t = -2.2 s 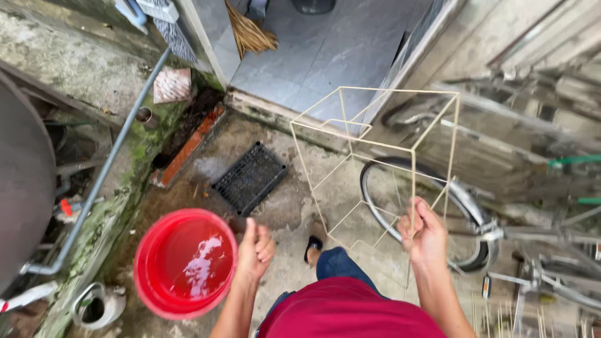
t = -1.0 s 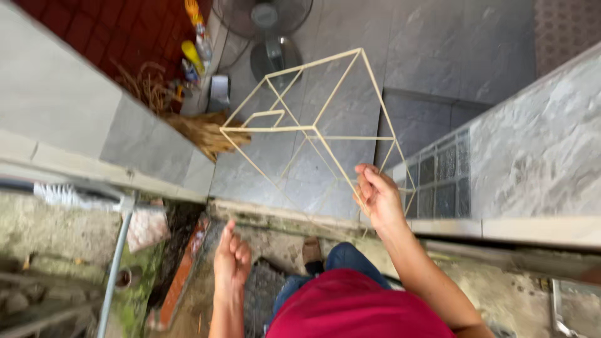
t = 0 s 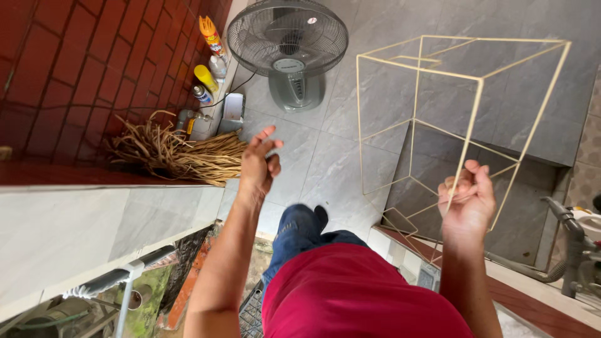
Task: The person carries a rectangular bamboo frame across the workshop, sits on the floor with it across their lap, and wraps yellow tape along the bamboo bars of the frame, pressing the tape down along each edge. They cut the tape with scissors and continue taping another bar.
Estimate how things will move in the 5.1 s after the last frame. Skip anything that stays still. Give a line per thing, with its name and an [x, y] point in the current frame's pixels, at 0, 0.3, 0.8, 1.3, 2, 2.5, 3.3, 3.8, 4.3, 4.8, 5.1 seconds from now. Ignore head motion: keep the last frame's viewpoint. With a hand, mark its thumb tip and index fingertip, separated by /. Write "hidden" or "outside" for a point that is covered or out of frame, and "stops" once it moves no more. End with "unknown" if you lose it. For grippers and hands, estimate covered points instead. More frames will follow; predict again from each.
rectangular box-shaped bamboo frame: [451, 136] [476, 105] [476, 13] outside outside outside outside outside outside outside outside
grey electric pedestal fan: [289, 54] [289, 54] [287, 54] [285, 66] [288, 62] [286, 33] outside outside stops
left hand: [270, 139]/[272, 127] [260, 51]/[267, 48] [288, 9]/[282, 16] [294, 42]/[282, 43] [285, 35]/[269, 47] [264, 7]/[268, 17] outside outside outside outside outside
right hand: [488, 168]/[471, 169] [509, 136]/[490, 137] [501, 34]/[487, 37] outside outside outside outside outside outside outside outside

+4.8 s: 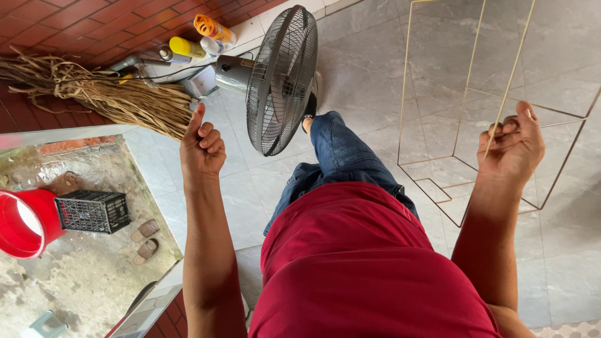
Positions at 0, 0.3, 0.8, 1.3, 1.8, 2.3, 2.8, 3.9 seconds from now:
rectangular box-shaped bamboo frame: [493, 99] [486, 91] [491, 95] [519, 144] [564, 205] outside outside outside
left hand: [194, 114]/[200, 107] [193, 114]/[198, 108] [202, 95]/[209, 90] [245, 50]/[253, 46] [405, 2]/[413, 10] outside outside outside
right hand: [526, 109]/[524, 106] [522, 98]/[516, 94] [513, 101]/[511, 96] [544, 154]/[544, 150] [584, 221]/[583, 216] outside outside outside

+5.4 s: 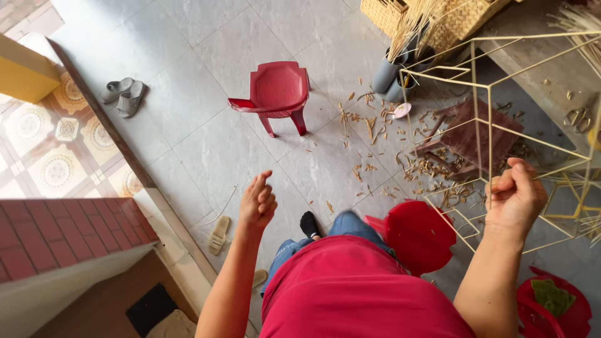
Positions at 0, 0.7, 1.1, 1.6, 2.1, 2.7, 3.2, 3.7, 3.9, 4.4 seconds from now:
rectangular box-shaped bamboo frame: [507, 136] outside outside outside outside outside outside outside outside outside
left hand: [259, 176]/[269, 174] [274, 45]/[291, 50] outside/[288, 2] outside outside outside outside outside outside outside
right hand: [517, 167]/[511, 164] outside outside outside outside outside outside outside outside outside

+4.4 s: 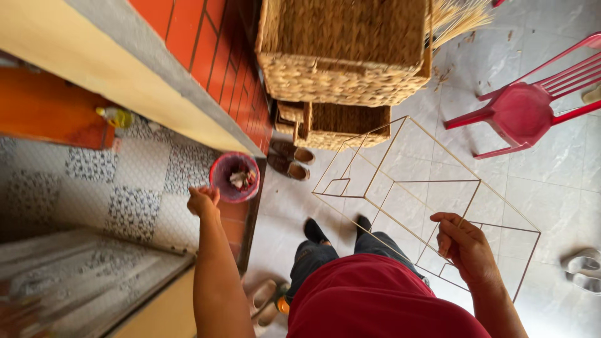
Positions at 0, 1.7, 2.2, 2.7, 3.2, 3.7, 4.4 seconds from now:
rectangular box-shaped bamboo frame: [424, 207] [578, 149] outside outside outside outside outside
right hand: [446, 223]/[433, 218] [591, 159]/[577, 157] outside outside outside outside outside

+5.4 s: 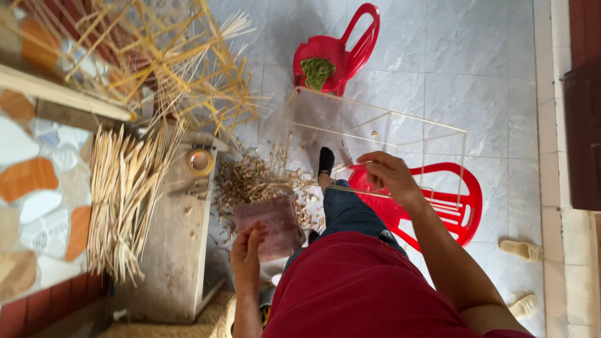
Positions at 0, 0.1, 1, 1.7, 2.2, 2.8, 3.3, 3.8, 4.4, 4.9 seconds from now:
rectangular box-shaped bamboo frame: [376, 150] [389, 136] outside outside outside outside outside outside outside outside
left hand: [255, 232]/[259, 223] [260, 210]/[263, 202] outside outside outside outside outside outside outside outside
right hand: [370, 166]/[361, 163] [385, 147]/[376, 144] outside outside outside outside outside outside outside outside

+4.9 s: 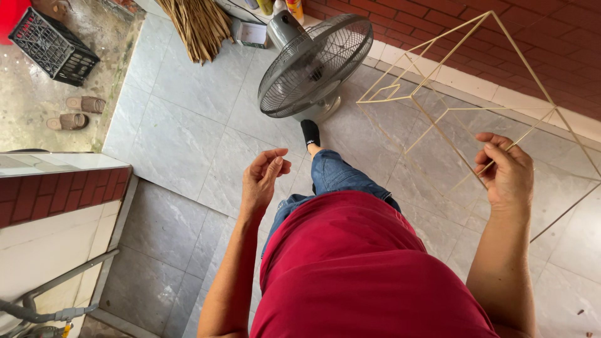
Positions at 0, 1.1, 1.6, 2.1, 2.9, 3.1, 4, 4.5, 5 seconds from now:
rectangular box-shaped bamboo frame: [484, 122] [529, 222] outside outside outside outside outside outside outside
left hand: [280, 157]/[286, 152] outside unknown
right hand: [488, 144]/[482, 138] [516, 235]/[510, 226] outside outside outside outside outside outside outside

